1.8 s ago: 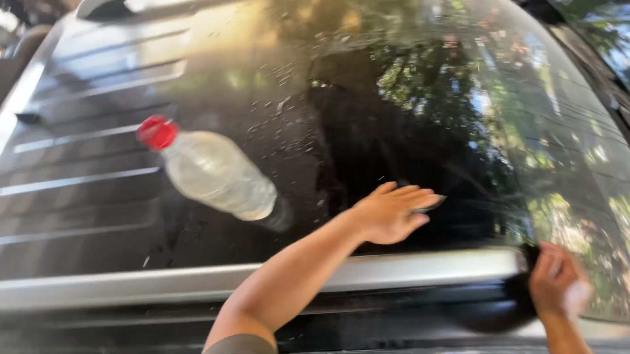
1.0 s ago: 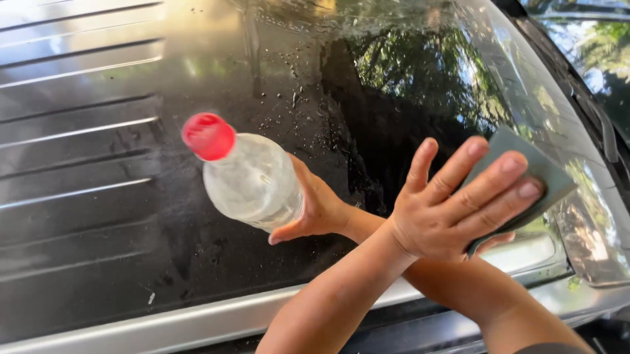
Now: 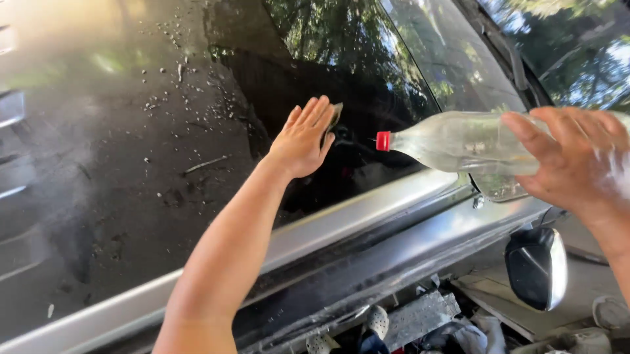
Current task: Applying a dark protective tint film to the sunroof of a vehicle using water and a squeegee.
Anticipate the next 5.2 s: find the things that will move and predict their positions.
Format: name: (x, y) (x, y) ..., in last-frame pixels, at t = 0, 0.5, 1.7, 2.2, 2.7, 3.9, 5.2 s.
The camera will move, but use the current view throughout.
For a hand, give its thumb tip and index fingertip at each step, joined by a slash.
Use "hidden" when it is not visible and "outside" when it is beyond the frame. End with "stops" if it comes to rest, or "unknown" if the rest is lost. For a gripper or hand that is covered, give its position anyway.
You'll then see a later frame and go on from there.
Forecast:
clear plastic water bottle with red cap: (482, 143) (538, 129) (198, 44) (52, 34) (56, 42) (37, 55) (220, 139)
small gray-green sandpaper sheet: (333, 118) (295, 179) (261, 155) (261, 155) (256, 150) (285, 74) (187, 40)
left hand: (332, 136)/(330, 104) (299, 207)/(304, 168) (223, 117)/(181, 68) (169, 85)/(70, 62) (163, 83)/(65, 72) (162, 83)/(25, 60) (197, 107)/(257, 115)
right hand: (514, 167)/(506, 113) (528, 118)/(502, 109) (235, 107)/(256, 50) (258, 141)/(251, 104) (263, 146)/(266, 130) (297, 68)/(303, 59) (196, 67)/(187, 30)

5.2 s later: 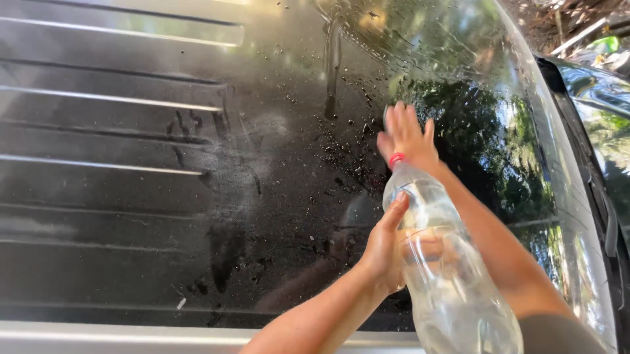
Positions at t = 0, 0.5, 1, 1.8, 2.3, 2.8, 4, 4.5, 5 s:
clear plastic water bottle with red cap: (443, 264) (444, 261) (441, 248) (430, 243) (424, 248) (384, 207) (252, 115) (258, 131) (264, 132)
small gray-green sandpaper sheet: (389, 118) (380, 140) (367, 144) (386, 94) hidden hidden hidden hidden (356, 120)
left hand: (399, 198)/(443, 230) (399, 195)/(443, 225) (389, 186)/(432, 213) (384, 178)/(430, 209) (393, 183)/(429, 202) (350, 157)/(368, 163) (292, 152)/(197, 101) (280, 177)/(204, 109) (258, 172)/(213, 110)
right hand: (381, 140)/(391, 109) (377, 170)/(383, 138) (372, 171)/(373, 142) (377, 119)/(390, 93) (387, 152)/(395, 121) (355, 151)/(361, 111) (346, 148)/(357, 117) (345, 146)/(354, 111) (355, 144)/(363, 112)

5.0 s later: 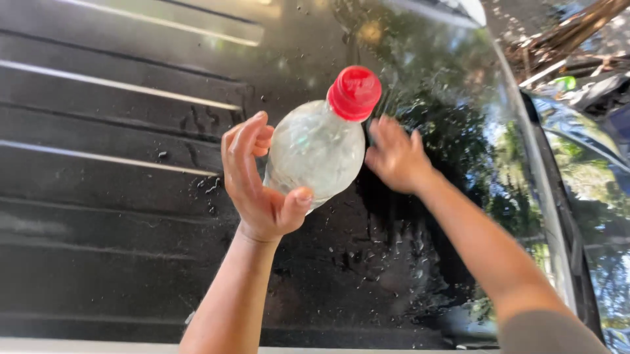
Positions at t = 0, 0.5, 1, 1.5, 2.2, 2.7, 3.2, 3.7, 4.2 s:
clear plastic water bottle with red cap: (318, 146) (319, 145) (322, 142) (322, 143) (342, 140) (365, 120) (425, 260) (418, 249) (408, 241)
small gray-green sandpaper sheet: (373, 132) (387, 148) (390, 205) (408, 219) hidden hidden (350, 113) (355, 88) (347, 86)
left hand: (313, 189)/(259, 117) (318, 189)/(266, 118) (318, 184)/(264, 118) (322, 180)/(271, 120) (366, 193)/(293, 116) (364, 180)/(314, 107) (378, 194)/(408, 195) (362, 188)/(399, 189) (352, 185)/(390, 187)
right hand: (371, 156)/(379, 124) (386, 173)/(390, 140) (392, 228)/(398, 191) (409, 240)/(417, 203) (377, 158)/(385, 129) (361, 163)/(360, 142) (347, 143)/(352, 114) (343, 109)/(357, 84) (332, 115)/(344, 85)

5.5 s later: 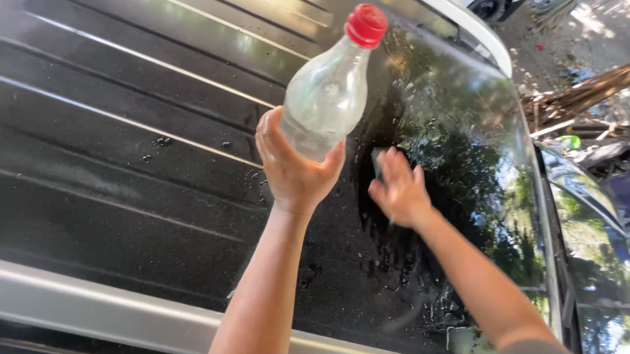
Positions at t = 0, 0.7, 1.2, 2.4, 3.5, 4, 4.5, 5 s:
clear plastic water bottle with red cap: (327, 93) (319, 118) stops
small gray-green sandpaper sheet: (379, 162) (414, 116) (425, 117) (413, 159) (428, 221) (422, 210) (413, 229) (404, 235)
left hand: (339, 138)/(279, 106) (362, 144)/(308, 119) (390, 172)/(377, 159) (397, 210)/(380, 202) (426, 218)/(411, 209) (415, 211)/(410, 196) (411, 208)/(404, 206) (411, 212)/(406, 208)
right hand: (373, 179)/(386, 149) (406, 124)/(419, 111) (414, 131)/(426, 117) (404, 179)/(418, 155) (455, 216)/(441, 218) (432, 223)/(426, 216) (431, 223)/(427, 201) (415, 226)/(411, 223)

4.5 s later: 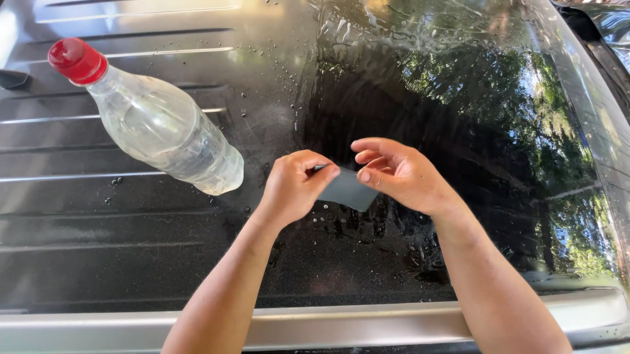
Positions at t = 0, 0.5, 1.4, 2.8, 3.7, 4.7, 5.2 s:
small gray-green sandpaper sheet: (348, 189) (342, 197) (357, 173) (337, 152) (323, 94) (334, 74) (343, 80)
left hand: (334, 168)/(332, 168) (334, 173)/(334, 169) (363, 206)/(341, 151) (329, 172)/(318, 170) (334, 111)/(315, 84) (343, 98)/(328, 70) (350, 94)/(335, 66)
right hand: (360, 176)/(356, 153) (351, 184)/(350, 181) (376, 154)/(374, 153) (380, 159)/(393, 124) (364, 224)/(368, 192) (363, 226)/(371, 202) (365, 229)/(377, 213)

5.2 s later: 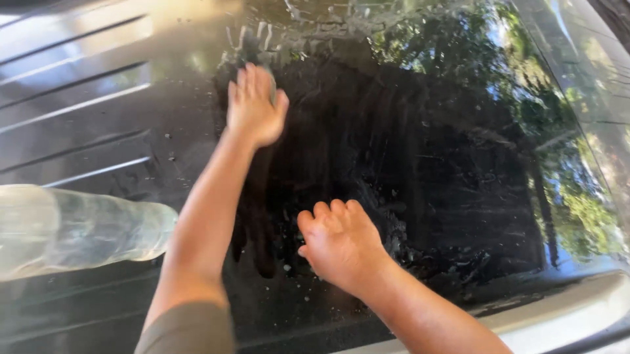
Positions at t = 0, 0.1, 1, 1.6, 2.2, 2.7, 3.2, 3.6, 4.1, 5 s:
clear plastic water bottle with red cap: (69, 228) (69, 228) (69, 228) (69, 228) (41, 218) (221, 195) (316, 280) (355, 251) (352, 249) (338, 238)
small gray-green sandpaper sheet: (270, 87) (294, 164) (233, 100) (266, 243) (155, 244) (139, 228) (193, 185) (225, 126) (221, 97) (216, 88)
left hand: (281, 99)/(259, 73) (298, 184)/(285, 145) (251, 106)/(225, 84) (265, 260)/(260, 220) (188, 270)/(123, 238) (163, 248)/(103, 220) (196, 197)/(171, 168) (244, 139)/(217, 115) (243, 115)/(217, 90) (236, 106)/(209, 82)
right hand: (306, 253)/(316, 234) (307, 249)/(319, 231) (306, 251)/(318, 232) (304, 215)/(303, 182) (130, 278)/(135, 183) (262, 208)/(257, 154) (326, 272)/(322, 209) (345, 265)/(354, 186) (344, 270)/(363, 190) (346, 267)/(354, 180)

